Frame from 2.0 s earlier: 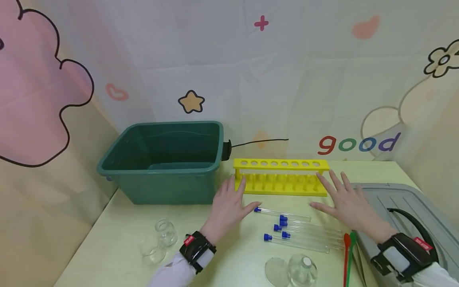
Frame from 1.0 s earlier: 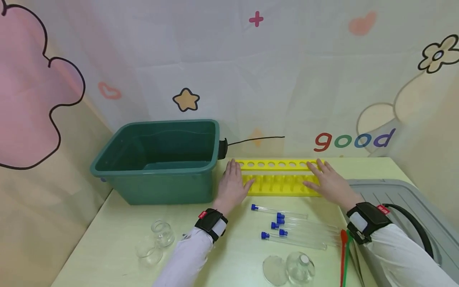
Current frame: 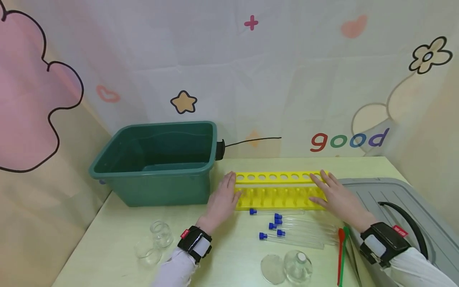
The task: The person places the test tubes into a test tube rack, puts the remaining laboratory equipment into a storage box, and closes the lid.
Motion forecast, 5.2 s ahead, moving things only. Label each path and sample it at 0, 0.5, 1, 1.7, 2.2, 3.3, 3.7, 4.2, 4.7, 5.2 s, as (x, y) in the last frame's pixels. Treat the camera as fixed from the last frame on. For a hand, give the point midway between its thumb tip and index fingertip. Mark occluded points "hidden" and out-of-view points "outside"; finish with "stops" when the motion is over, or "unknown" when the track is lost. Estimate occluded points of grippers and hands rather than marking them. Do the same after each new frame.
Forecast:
clear test tube with blue cap: (278, 213) (278, 213) (278, 213) (278, 213) (278, 213) (277, 212) (276, 213) (273, 210) (270, 202) (262, 181)
right hand: (310, 186) (309, 186) (309, 185) (285, 181) (258, 206) (257, 207) (259, 207) (256, 204) (254, 191) (262, 165)

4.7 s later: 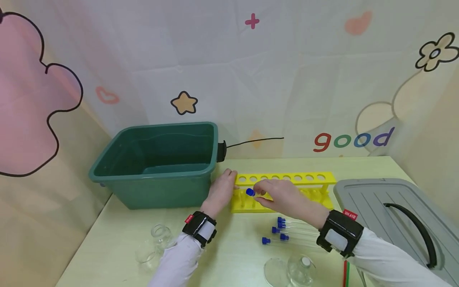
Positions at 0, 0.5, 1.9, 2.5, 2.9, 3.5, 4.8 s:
clear test tube with blue cap: (273, 204) (264, 183) (243, 167) (242, 178) (242, 181) stops
right hand: (256, 194) (264, 167) (248, 157) (246, 163) (245, 166) (245, 167) (264, 166)

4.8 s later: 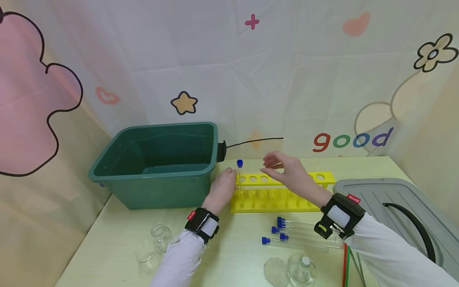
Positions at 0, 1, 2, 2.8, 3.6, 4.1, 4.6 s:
clear test tube with blue cap: (309, 225) (309, 225) (309, 225) (308, 223) (302, 210) (285, 178) (270, 162)
right hand: (264, 166) (286, 206) (289, 215) (287, 216) (283, 204) (280, 166) (274, 153)

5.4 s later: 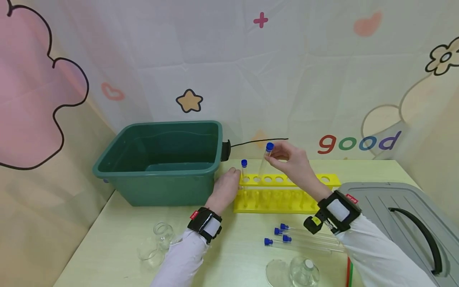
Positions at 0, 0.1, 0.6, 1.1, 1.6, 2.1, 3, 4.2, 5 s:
clear test tube with blue cap: (263, 163) (263, 164) (260, 175) (258, 181) stops
right hand: (268, 155) (267, 156) (263, 164) (261, 167) (260, 168) (260, 168) (272, 166) (294, 219) (294, 221)

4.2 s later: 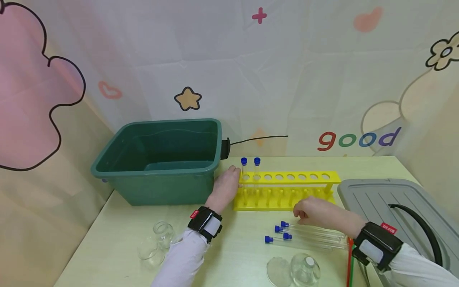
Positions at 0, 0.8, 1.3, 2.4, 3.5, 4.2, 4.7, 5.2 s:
clear test tube with blue cap: (313, 230) (313, 229) (313, 228) (292, 195) (274, 160) (272, 172) (270, 178) (269, 180)
right hand: (295, 217) (294, 219) (294, 219) (282, 186) (276, 153) (274, 162) (272, 168) (272, 169)

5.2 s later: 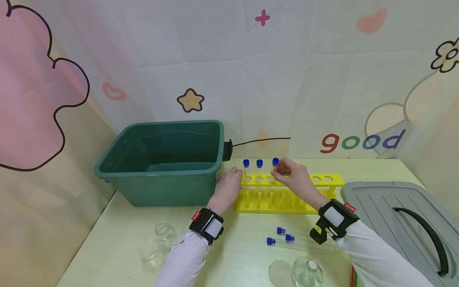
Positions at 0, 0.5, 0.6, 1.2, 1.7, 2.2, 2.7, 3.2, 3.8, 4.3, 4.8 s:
clear test tube with blue cap: (311, 236) (311, 236) (311, 236) (311, 236) (311, 236) (311, 236) (311, 236) (311, 236) (310, 233) (310, 231) (301, 219)
right hand: (274, 171) (274, 171) (274, 171) (280, 168) (287, 185) (286, 212) (293, 222) (294, 224) (293, 223) (292, 222) (284, 212)

